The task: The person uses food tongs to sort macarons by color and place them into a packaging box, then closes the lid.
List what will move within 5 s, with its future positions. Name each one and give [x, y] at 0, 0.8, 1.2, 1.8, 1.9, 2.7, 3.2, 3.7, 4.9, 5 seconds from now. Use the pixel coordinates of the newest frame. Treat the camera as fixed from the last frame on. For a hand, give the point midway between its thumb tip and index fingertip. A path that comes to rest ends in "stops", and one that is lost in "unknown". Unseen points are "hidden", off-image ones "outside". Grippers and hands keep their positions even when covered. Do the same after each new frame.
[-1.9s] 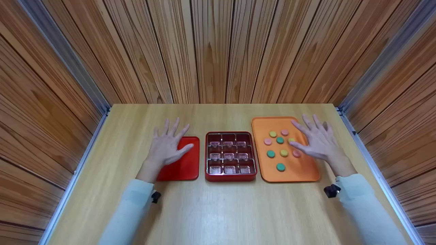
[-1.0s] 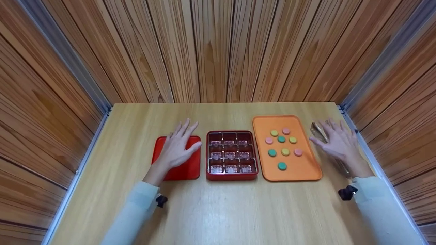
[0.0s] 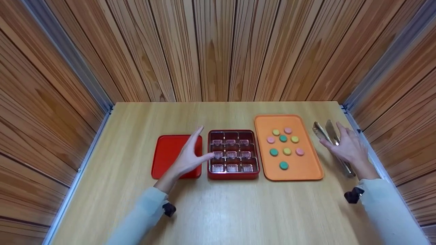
metal food tongs: [334, 147] [334, 147] [333, 145] [333, 144] [333, 144] [335, 139] [336, 135] [330, 129] [306, 127] [305, 128]
left hand: [212, 139] [218, 152] [217, 156] stops
right hand: [332, 131] [334, 140] [334, 142] [337, 145] [337, 145] [340, 142] [344, 140] [340, 135] [318, 133] [317, 133]

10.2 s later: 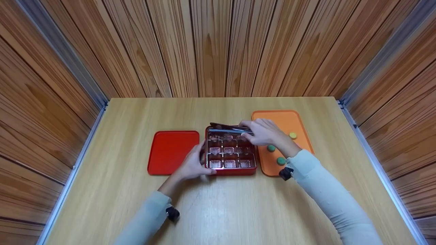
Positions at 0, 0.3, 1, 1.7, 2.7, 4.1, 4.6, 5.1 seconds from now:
metal food tongs: [231, 129] [234, 128] [260, 123] [283, 124] [283, 133] [284, 125] [273, 121] [258, 124]
pink macaron: [268, 136] [268, 136] [268, 136] [268, 136] [268, 136] [268, 126] [255, 123] [241, 126]
right hand: [244, 131] [248, 129] [273, 127] [296, 129] [295, 136] [296, 129] [285, 125] [271, 126]

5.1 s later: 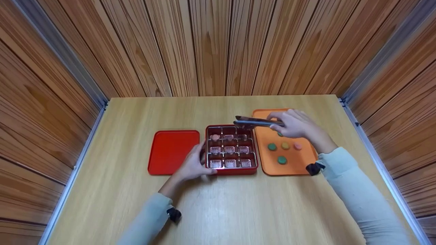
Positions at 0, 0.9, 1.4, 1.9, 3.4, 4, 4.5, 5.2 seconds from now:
metal food tongs: [259, 122] [246, 128] [246, 128] [247, 128] [297, 134] [311, 138] [318, 140] [317, 142]
pink macaron: [241, 125] [229, 132] [229, 135] stops
right hand: [272, 125] [259, 129] [258, 130] [260, 130] [307, 137] [322, 142] [329, 144] [327, 146]

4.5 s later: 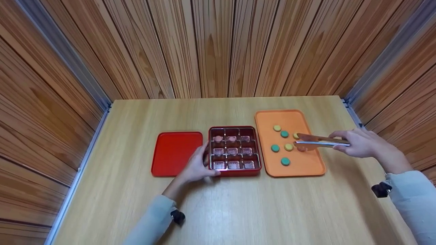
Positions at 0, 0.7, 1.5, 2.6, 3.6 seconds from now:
metal food tongs: [322, 142] [320, 143] [319, 143] [311, 132] [282, 121]
pink macaron: [301, 148] [301, 148] [302, 146] [291, 135] [263, 125]
right hand: [332, 145] [331, 148] [330, 147] [322, 136] [295, 123]

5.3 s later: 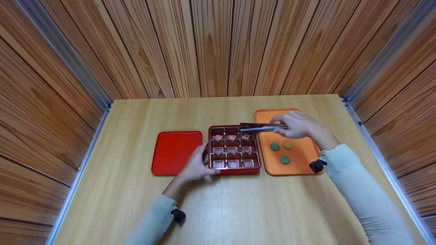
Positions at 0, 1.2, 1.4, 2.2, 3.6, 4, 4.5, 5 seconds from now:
metal food tongs: [263, 127] [281, 117] [286, 118] [290, 124] [293, 124] [294, 122] [289, 119] [278, 120]
yellow macaron: [276, 127] [276, 127] [276, 127] [276, 127] [277, 125] [277, 122] [272, 120] [261, 121]
right hand: [275, 128] [293, 120] [297, 120] [300, 127] [304, 128] [304, 126] [300, 123] [291, 124]

